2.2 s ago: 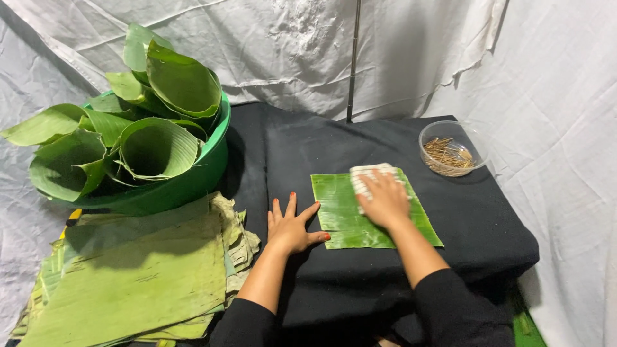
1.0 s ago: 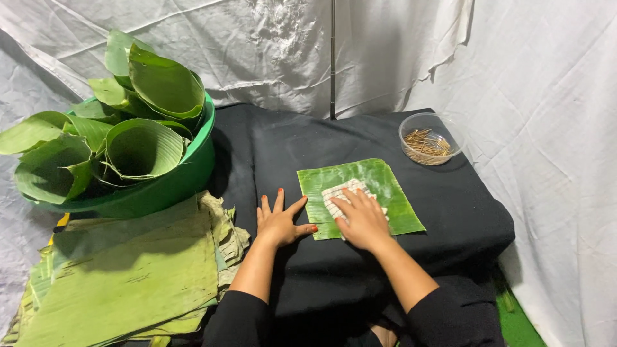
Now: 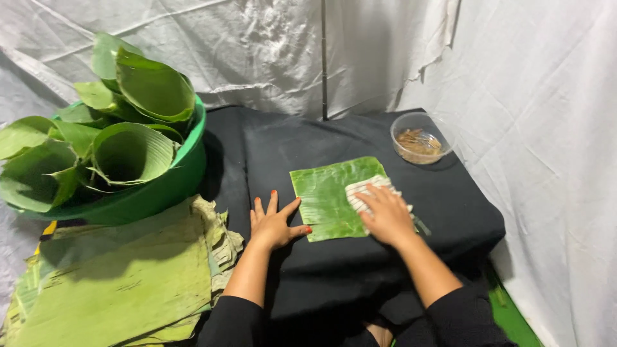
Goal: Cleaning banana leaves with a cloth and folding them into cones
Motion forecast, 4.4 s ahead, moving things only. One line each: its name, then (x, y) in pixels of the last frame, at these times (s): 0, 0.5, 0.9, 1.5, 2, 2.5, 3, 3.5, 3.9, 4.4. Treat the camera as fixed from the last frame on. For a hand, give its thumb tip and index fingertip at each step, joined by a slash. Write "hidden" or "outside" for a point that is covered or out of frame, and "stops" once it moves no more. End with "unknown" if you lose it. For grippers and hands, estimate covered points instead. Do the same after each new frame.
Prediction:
square banana leaf piece: (347, 199) (347, 199) (353, 198) (349, 195) (364, 185) (353, 195) (348, 182) (341, 185) (340, 192) (340, 194)
white checked cloth: (376, 197) (451, 191) stops
left hand: (311, 229)/(298, 201) (323, 245)/(316, 214) (312, 231)/(313, 223) (326, 237)/(320, 211) (304, 205)/(308, 203) (297, 202)/(289, 188) (309, 228)/(309, 220) (312, 227)/(312, 219) (312, 191)/(307, 173) (300, 187)/(302, 178)
right hand: (363, 213)/(356, 195) (439, 201)/(433, 184) (425, 219)/(410, 211) (407, 207)/(403, 204) (418, 167)/(417, 160) (378, 145)/(377, 141) (373, 156)/(377, 131) (360, 197)/(361, 177) (361, 207)/(356, 184) (362, 200)/(357, 182)

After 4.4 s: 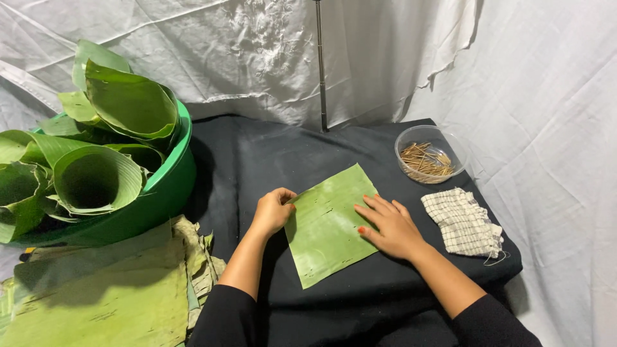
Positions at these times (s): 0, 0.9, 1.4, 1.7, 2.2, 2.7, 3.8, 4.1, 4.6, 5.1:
left hand: (293, 209)/(296, 199) (298, 213)/(297, 191) (294, 210)/(290, 192) (305, 221)/(294, 182) (296, 198)/(271, 188) (292, 208)/(289, 204) (292, 208)/(292, 210) (298, 211)/(297, 212) (308, 207)/(311, 192) (306, 205)/(309, 189)
right hand: (358, 229)/(354, 207) (375, 182)/(372, 184) (364, 204)/(366, 183) (361, 211)/(354, 191) (363, 213)/(350, 183) (364, 201)/(368, 172) (364, 198)/(359, 181) (361, 200)/(360, 182) (357, 205)/(353, 182) (354, 206)/(356, 176)

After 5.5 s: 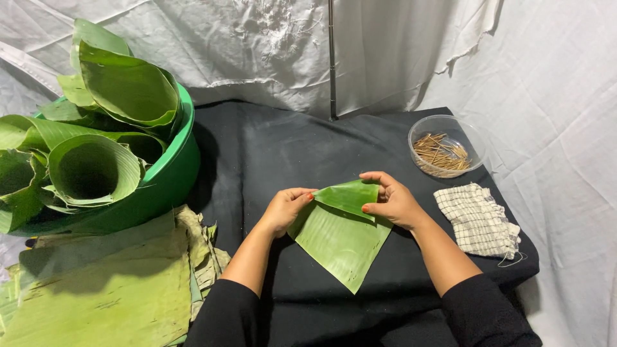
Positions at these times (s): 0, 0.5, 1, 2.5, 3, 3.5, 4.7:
square banana leaf piece: (343, 227) (343, 228) (344, 228) (352, 214) (347, 208) (335, 188) (333, 198)
left hand: (312, 197)/(317, 191) (307, 197)/(315, 189) (307, 198)/(316, 192) (321, 223)/(302, 182) (307, 208)/(300, 186) (273, 173)/(275, 176) (314, 204)/(321, 175)
right hand: (362, 211)/(362, 176) (365, 209)/(363, 174) (365, 207)/(375, 171) (371, 199)/(363, 183) (375, 203)/(361, 200) (364, 199)/(361, 194) (358, 210)/(370, 159)

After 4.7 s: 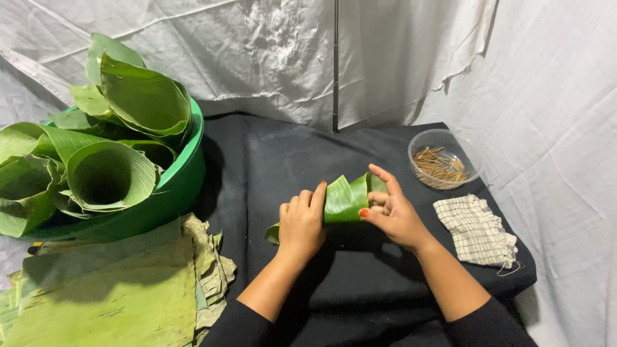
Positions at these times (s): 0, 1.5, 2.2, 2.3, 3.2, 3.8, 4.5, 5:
square banana leaf piece: (337, 203) (339, 197) (341, 184) (342, 184) (310, 164) (390, 188) (430, 195) (429, 195)
left hand: (318, 209)/(326, 182) (329, 204)/(338, 195) (327, 197)/(335, 189) (327, 197)/(333, 189) (308, 189)/(314, 181) (379, 227)/(378, 204) (440, 216)/(450, 173) (423, 182)/(421, 167)
right hand: (361, 215)/(373, 166) (355, 178)/(360, 134) (351, 178)/(367, 131) (351, 179)/(368, 132) (337, 227)/(342, 200) (383, 211)/(438, 171) (437, 199)/(434, 193) (443, 172)/(444, 172)

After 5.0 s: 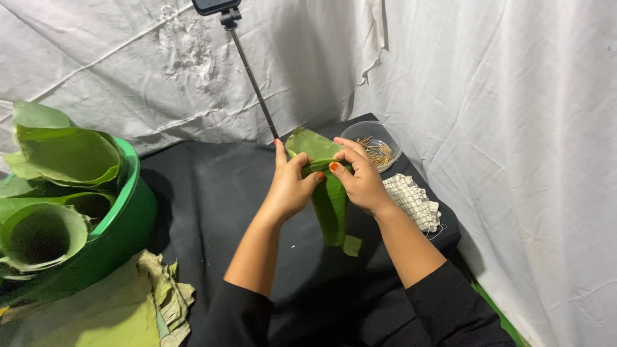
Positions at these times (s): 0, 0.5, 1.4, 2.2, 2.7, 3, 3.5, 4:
square banana leaf piece: (327, 188) (341, 181) (333, 182) (335, 182) (329, 181) (330, 179) (333, 180) (334, 183)
thin wooden toothpick: hidden hidden hidden (348, 159) (332, 169) stops
left hand: (322, 178)/(318, 165) (336, 173)/(332, 166) (327, 173)/(324, 172) (330, 175)/(329, 173) (327, 172)/(327, 172) stops
right hand: (329, 166)/(333, 165) (344, 159)/(343, 159) (361, 160)/(359, 161) (339, 162)/(348, 159) (333, 167)/(336, 171) (329, 168)/(332, 174) (338, 167)/(343, 169) (336, 172)/(345, 172)

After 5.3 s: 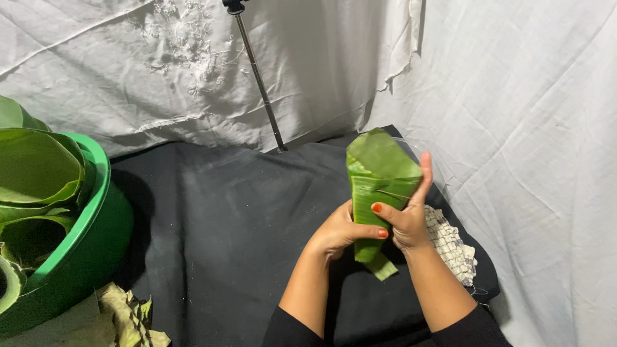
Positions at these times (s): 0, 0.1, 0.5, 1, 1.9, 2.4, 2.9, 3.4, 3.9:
square banana leaf piece: (379, 191) (387, 189) (376, 186) (296, 162) (289, 164) (309, 157) (372, 185) (375, 177) (346, 185)
thin wooden toothpick: (392, 194) (398, 197) (388, 189) (300, 150) (292, 150) (317, 146) (376, 182) (375, 180) (348, 194)
left hand: (386, 237)/(379, 205) (387, 242)/(378, 205) (371, 227)/(373, 209) (328, 185)/(328, 178) (321, 182)/(322, 176) (332, 183)/(334, 183) (353, 222)/(358, 225) (339, 198)/(341, 201) (313, 218)/(318, 213)
right hand: (373, 208)/(430, 160) (375, 204)/(440, 163) (372, 205)/(425, 151) (355, 207)/(360, 200) (342, 213)/(339, 209) (341, 216)/(358, 193) (390, 195)/(383, 167) (423, 178)/(400, 156) (395, 182)/(371, 157)

